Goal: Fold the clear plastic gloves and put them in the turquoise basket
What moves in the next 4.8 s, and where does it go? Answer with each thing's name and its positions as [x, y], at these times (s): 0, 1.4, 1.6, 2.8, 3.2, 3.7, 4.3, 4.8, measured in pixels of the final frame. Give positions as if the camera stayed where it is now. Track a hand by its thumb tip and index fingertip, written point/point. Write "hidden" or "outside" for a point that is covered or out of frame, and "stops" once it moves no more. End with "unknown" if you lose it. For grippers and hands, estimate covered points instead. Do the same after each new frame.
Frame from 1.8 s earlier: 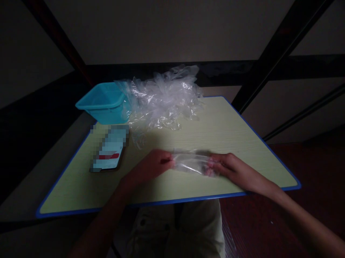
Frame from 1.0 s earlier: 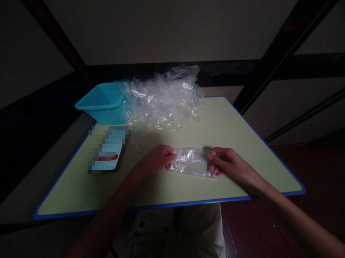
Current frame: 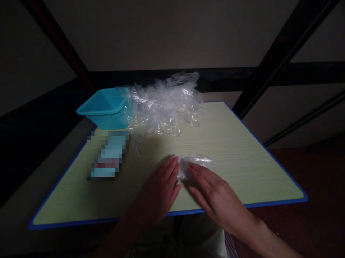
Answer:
clear plastic glove: [189, 166] [191, 166] [201, 168] [192, 167] [184, 165] [184, 168] [182, 162] [179, 159]
left hand: [177, 181]/[182, 165] [180, 191]/[180, 163] [174, 187]/[181, 160] [182, 191]/[180, 164] [173, 188]/[168, 163] [173, 188]/[171, 162] [151, 173]/[150, 156] [141, 162]/[145, 152]
right hand: [192, 188]/[185, 169] [170, 200]/[182, 161] [156, 182]/[172, 155] [197, 180]/[212, 155] [210, 183]/[217, 158] [206, 187]/[201, 172] [170, 180]/[168, 185] [167, 173]/[166, 180]

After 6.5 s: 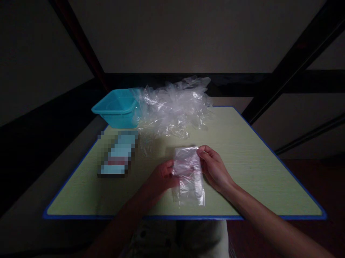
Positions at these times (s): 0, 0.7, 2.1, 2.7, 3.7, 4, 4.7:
clear plastic glove: [189, 175] [188, 173] [183, 169] [183, 170] [186, 170] [188, 174] [187, 171]
left hand: [186, 182]/[188, 165] [184, 174]/[183, 175] [175, 167]/[176, 168] [176, 166]/[176, 168] [174, 166]/[175, 172] [174, 170]/[181, 169] [180, 174]/[173, 159]
right hand: [196, 150]/[200, 155] [195, 153]/[199, 156] [188, 164]/[191, 164] [188, 165]/[190, 164] [193, 167]/[194, 164] [197, 166]/[195, 165] [197, 161]/[194, 164]

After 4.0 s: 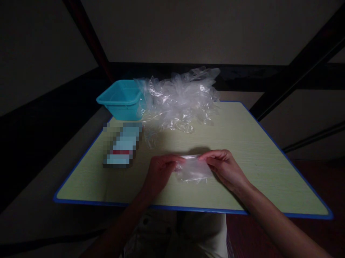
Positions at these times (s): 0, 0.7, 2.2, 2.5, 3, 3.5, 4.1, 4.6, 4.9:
clear plastic glove: [193, 168] [192, 165] [188, 157] [189, 158] [189, 159] [191, 159] [191, 161] stops
left hand: [178, 163]/[186, 162] [185, 167]/[178, 152] [186, 165]/[183, 159] [186, 165]/[183, 159] [179, 165]/[173, 149] [204, 186]/[192, 156] [201, 185]/[192, 156] [199, 188]/[191, 156] [199, 192]/[190, 157]
right hand: [202, 160]/[201, 159] [202, 155]/[199, 158] [193, 163]/[197, 157] [193, 166]/[199, 159] [196, 160]/[199, 151] [197, 160]/[197, 150] [190, 176]/[188, 156] [190, 183]/[189, 156] [190, 185]/[190, 156]

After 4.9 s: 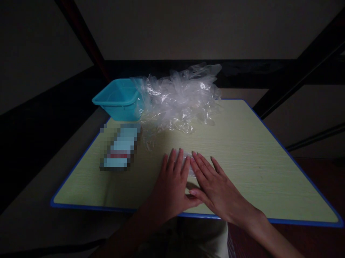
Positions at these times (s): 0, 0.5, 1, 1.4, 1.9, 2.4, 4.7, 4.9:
clear plastic glove: [190, 165] [187, 165] [187, 165] [186, 164] [184, 164] [179, 162] stops
left hand: [199, 196]/[189, 159] [194, 200]/[186, 159] [192, 196]/[183, 156] [185, 182]/[180, 169] [177, 172]/[174, 157] [177, 168]/[177, 171] [112, 97]/[115, 101] unknown
right hand: [188, 190]/[189, 159] [188, 192]/[188, 160] [192, 191]/[190, 158] [191, 165]/[196, 157] [188, 165]/[193, 152] [179, 159]/[182, 137] [185, 152]/[180, 158] [187, 151]/[181, 158]

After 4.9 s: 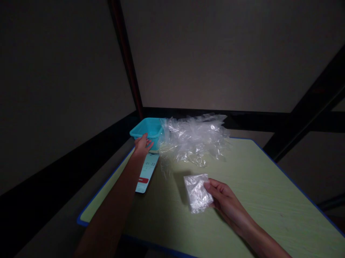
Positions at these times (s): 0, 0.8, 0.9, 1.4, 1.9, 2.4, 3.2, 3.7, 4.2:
clear plastic glove: [198, 193] [240, 175] [245, 172] [207, 168] [205, 182] [206, 180] [207, 174] [201, 175] [197, 183]
turquoise plastic basket: [153, 133] [181, 137] [191, 145] [215, 172] [230, 187] [228, 186] [230, 191] stops
right hand: [204, 183]/[198, 189] [246, 168]/[241, 171] [250, 165]/[246, 168] [210, 161]/[213, 164] [203, 173]/[208, 177] [207, 174]/[204, 177] [205, 184]/[200, 185] [201, 184]/[197, 184] [207, 199]/[198, 187]

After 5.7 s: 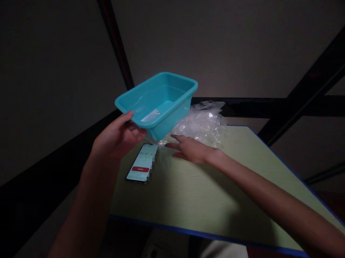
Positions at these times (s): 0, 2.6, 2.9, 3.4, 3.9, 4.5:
turquoise plastic basket: [158, 105] [146, 123] stops
clear plastic glove: hidden [231, 148] [240, 151] [238, 169] [236, 165] [228, 167]
left hand: [133, 114]/[139, 108] [153, 132]/[152, 130] [209, 163]/[208, 159] [203, 147]/[214, 160] [201, 152]/[228, 182] [214, 163]/[216, 151]
right hand: [175, 155]/[166, 145] [238, 147]/[238, 128] [251, 152]/[244, 128] [248, 160]/[236, 131] [255, 175]/[241, 130] [257, 186]/[227, 141]

